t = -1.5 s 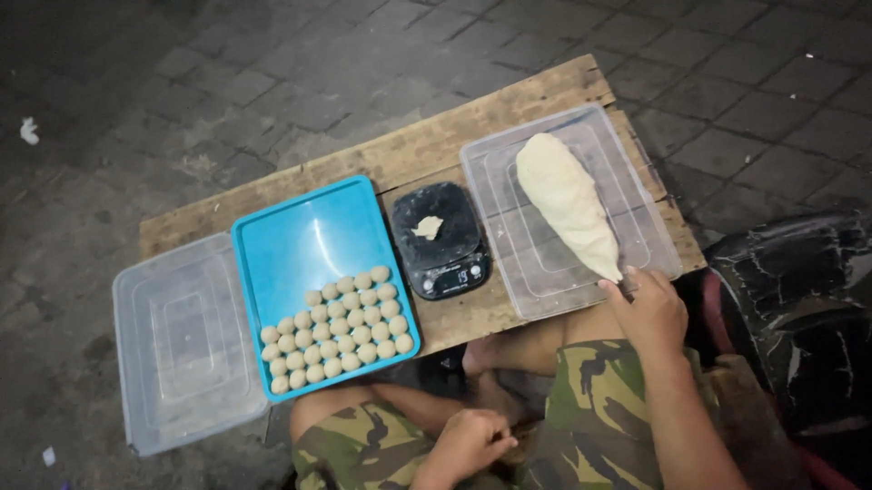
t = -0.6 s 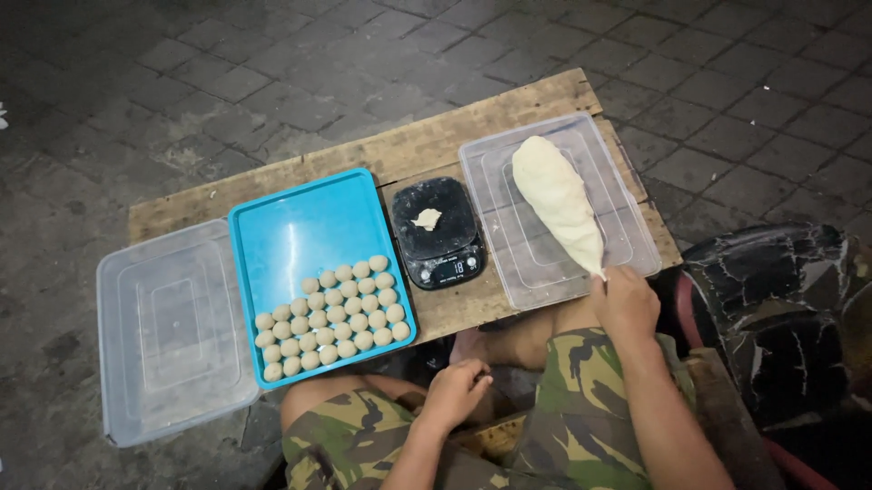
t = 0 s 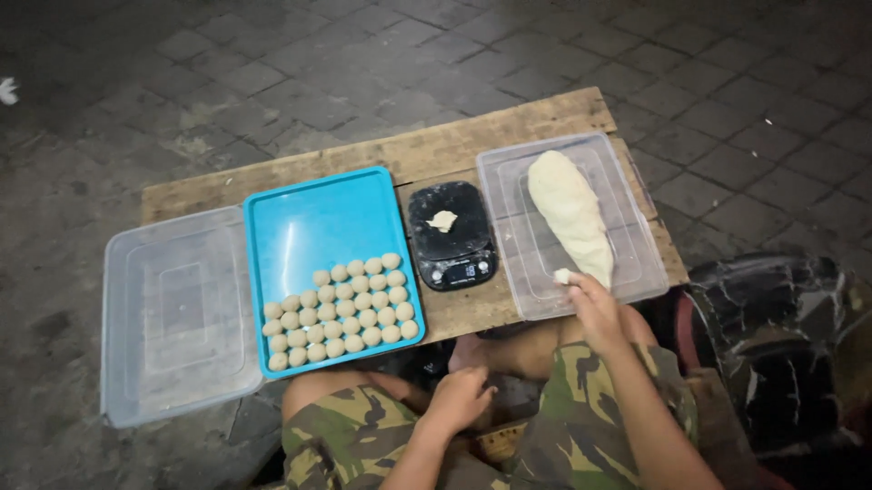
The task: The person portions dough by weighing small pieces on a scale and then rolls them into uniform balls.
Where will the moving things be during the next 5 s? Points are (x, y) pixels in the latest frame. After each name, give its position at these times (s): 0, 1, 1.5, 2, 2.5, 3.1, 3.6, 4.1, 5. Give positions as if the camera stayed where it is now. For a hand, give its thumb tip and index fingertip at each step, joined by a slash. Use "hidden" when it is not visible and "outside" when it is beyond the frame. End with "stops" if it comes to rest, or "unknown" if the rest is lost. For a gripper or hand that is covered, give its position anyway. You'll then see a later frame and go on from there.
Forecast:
small dough portion: (441, 220) (441, 220) (441, 220) (444, 220) (468, 222) (498, 369) hidden hidden hidden
left hand: (493, 389)/(478, 389) (486, 388)/(478, 388) (489, 391)/(481, 392) (446, 246)/(447, 235) (478, 231)/(475, 229) (477, 343)/(493, 304) (475, 464)/(475, 369) (477, 416)/(486, 381) (467, 486)/(449, 404)
right hand: (576, 284)/(564, 275) (510, 199)/(511, 215) (565, 256)/(601, 225) (599, 253)/(632, 233) (599, 253)/(623, 235) (539, 340)/(498, 316) (504, 435)/(469, 349) (502, 463)/(479, 365) (487, 441)/(474, 357)

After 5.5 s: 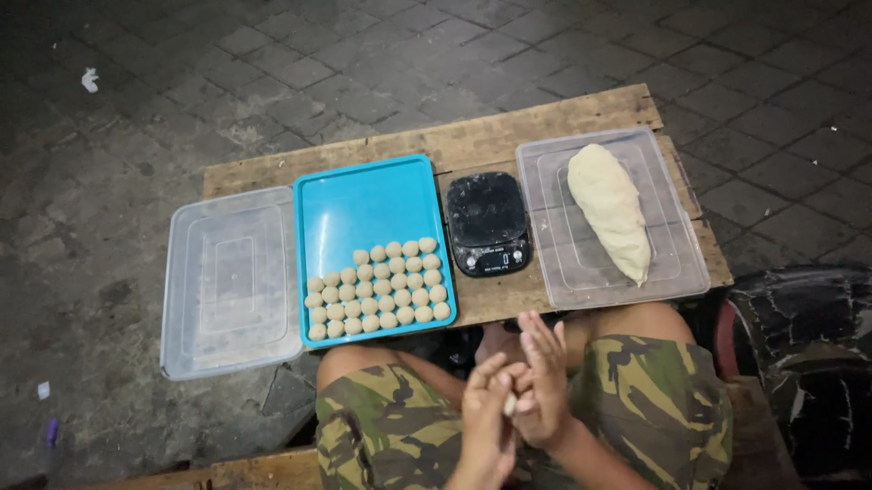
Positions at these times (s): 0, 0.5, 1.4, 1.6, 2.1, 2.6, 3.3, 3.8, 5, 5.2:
small dough portion: (510, 404) (483, 378) hidden hidden (322, 260) (331, 259) (343, 259) stops
small dough portion: hidden hidden hidden hidden hidden hidden hidden hidden (567, 278) (522, 248)
left hand: (502, 373)/(501, 357) (476, 354)/(494, 346) (501, 410)/(494, 366) (506, 371)/(516, 352) (302, 247)/(325, 245) (327, 238)/(343, 243) (457, 248)/(461, 233) (660, 256)/(666, 234) (570, 272)/(567, 265) (530, 242)/(519, 237)
right hand: (528, 402)/(524, 329) (550, 356)/(541, 316) (471, 392)/(483, 345) (489, 390)/(485, 332) (565, 313)/(577, 281) (558, 303)/(568, 276) (627, 275)/(674, 253) (634, 285)/(645, 276) (589, 284)/(589, 265) (591, 276)/(614, 246)

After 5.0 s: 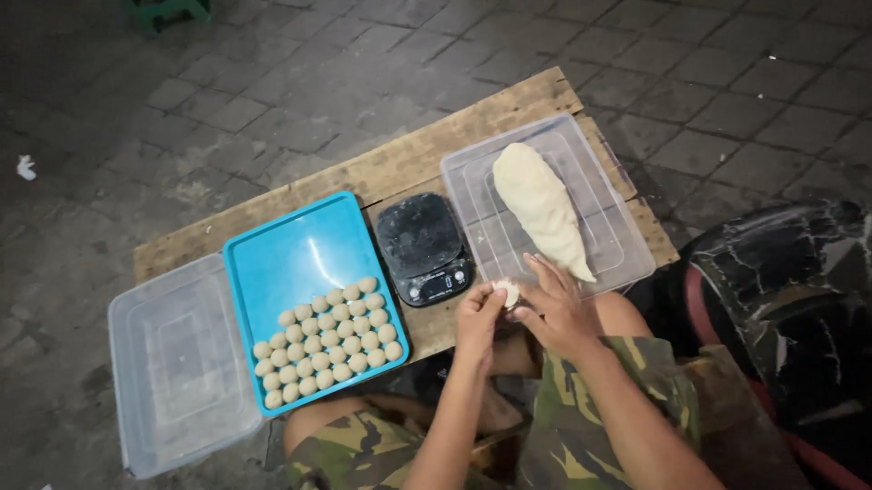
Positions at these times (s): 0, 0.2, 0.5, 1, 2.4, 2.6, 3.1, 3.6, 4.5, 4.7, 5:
small dough portion: (507, 293) (455, 272) (421, 240) stops
tiny pinch of dough: hidden hidden hidden hidden (609, 276) (525, 269) hidden hidden hidden hidden hidden
left hand: (504, 289)/(501, 281) (453, 270)/(442, 267) (418, 232)/(416, 228) (504, 415)/(499, 420) (487, 386)/(484, 381) (487, 388)/(477, 396) (478, 386)/(482, 370) (474, 384)/(479, 368) (476, 385)/(478, 370) (475, 386)/(472, 386) (478, 387)/(476, 376)
right hand: (516, 306)/(515, 283) (522, 292)/(537, 257) (538, 278)/(554, 248) (568, 274)/(584, 258) (608, 275)/(602, 283) (540, 279)/(531, 267) (426, 251)/(422, 249) (439, 246)/(428, 247) (433, 236)/(441, 238) (416, 242)/(435, 249) (460, 247)/(469, 242)

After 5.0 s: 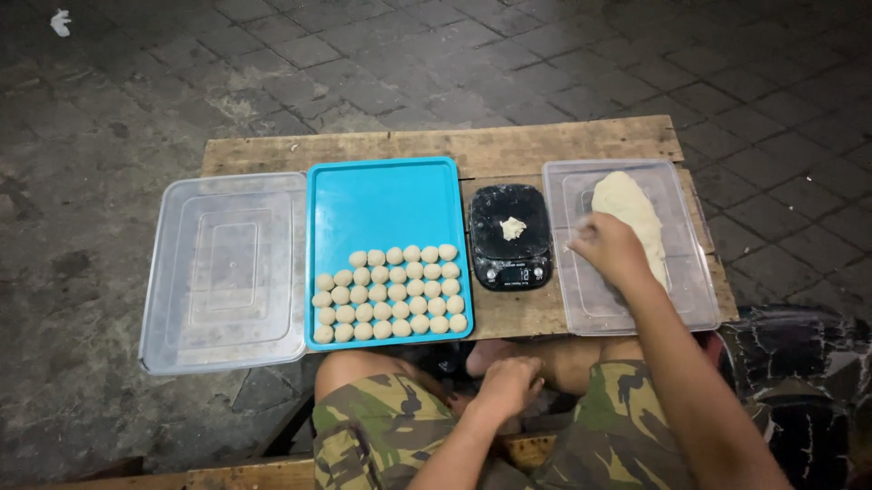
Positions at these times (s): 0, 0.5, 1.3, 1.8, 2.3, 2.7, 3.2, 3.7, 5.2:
tiny pinch of dough: hidden hidden hidden (669, 309) (572, 259) hidden hidden hidden hidden
left hand: (540, 380)/(537, 369) (542, 384)/(534, 382) (547, 385)/(547, 375) (543, 384)/(540, 377) (542, 386)/(543, 372) (541, 382)/(536, 376) (545, 381)/(532, 382) (552, 326)/(551, 329) (498, 371)/(529, 345)
right hand: (575, 241)/(583, 240) (659, 295)/(670, 302) (657, 298)/(673, 300) (675, 309)/(665, 311) (583, 263)/(574, 264) (509, 220)/(530, 227) (619, 238)/(632, 237) (619, 267)/(687, 243) (567, 416)/(557, 330)

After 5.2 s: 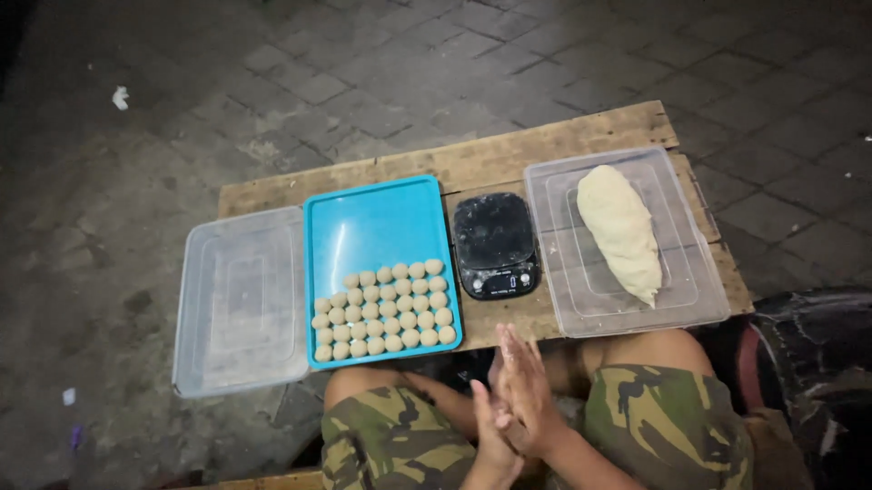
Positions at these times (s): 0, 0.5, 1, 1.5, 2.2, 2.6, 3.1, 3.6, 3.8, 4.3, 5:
small dough portion: hidden hidden hidden hidden hidden hidden hidden (453, 394) (340, 310) (332, 282) (335, 284)
left hand: (476, 382)/(510, 354) (503, 401)/(515, 376) (473, 375)/(519, 357) (463, 477)/(467, 400) (471, 467)/(473, 391) (510, 401)/(478, 387) (471, 418)/(488, 378) (442, 368)/(450, 377) (306, 306)/(351, 306) (313, 266)/(329, 261) (544, 282)/(548, 266)
right hand: (507, 425)/(505, 340) (483, 398)/(499, 340) outside/(454, 402) outside/(455, 410) (479, 457)/(475, 384) (490, 442)/(487, 377) (494, 454)/(494, 373) (518, 430)/(522, 364) (516, 404)/(521, 349) (513, 389)/(516, 342) (615, 294)/(672, 260)

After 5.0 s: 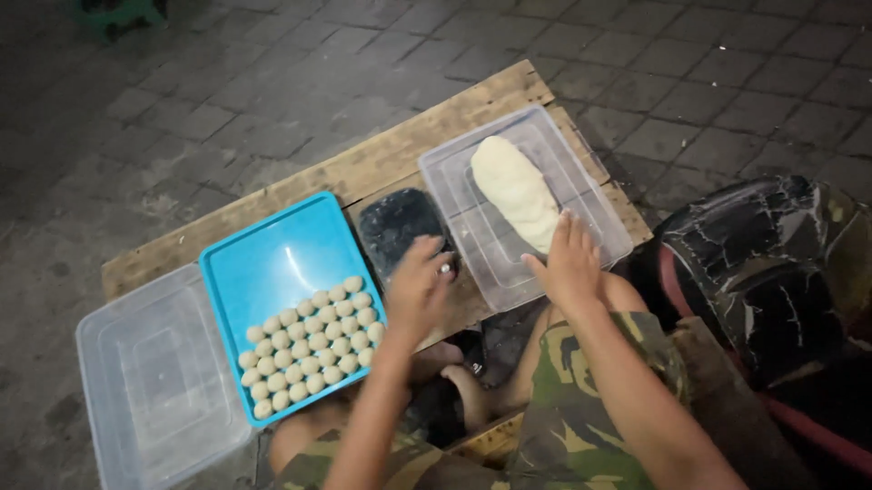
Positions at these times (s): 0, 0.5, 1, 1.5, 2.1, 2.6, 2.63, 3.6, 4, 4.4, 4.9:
small dough portion: hidden hidden (567, 255) (551, 249) (409, 232) stops
tiny pinch of dough: hidden hidden hidden hidden hidden hidden hidden (572, 248) (582, 265) (543, 261) hidden
left hand: (450, 275)/(450, 259) (570, 224)/(571, 201) (569, 220)/(567, 197) (528, 225)/(534, 212) (412, 233)/(406, 225) (412, 234)/(407, 218) (419, 241)/(417, 228) (514, 371)/(512, 373) stops
right hand: (526, 263)/(567, 217) (558, 262)/(566, 256) (580, 248)/(576, 252) (589, 246)/(563, 226) (540, 251)/(552, 224) (552, 251)/(565, 231) (549, 255)/(564, 231) (570, 250)/(573, 241) (580, 267)/(579, 259) (552, 275)/(551, 255) (409, 232)/(405, 233)

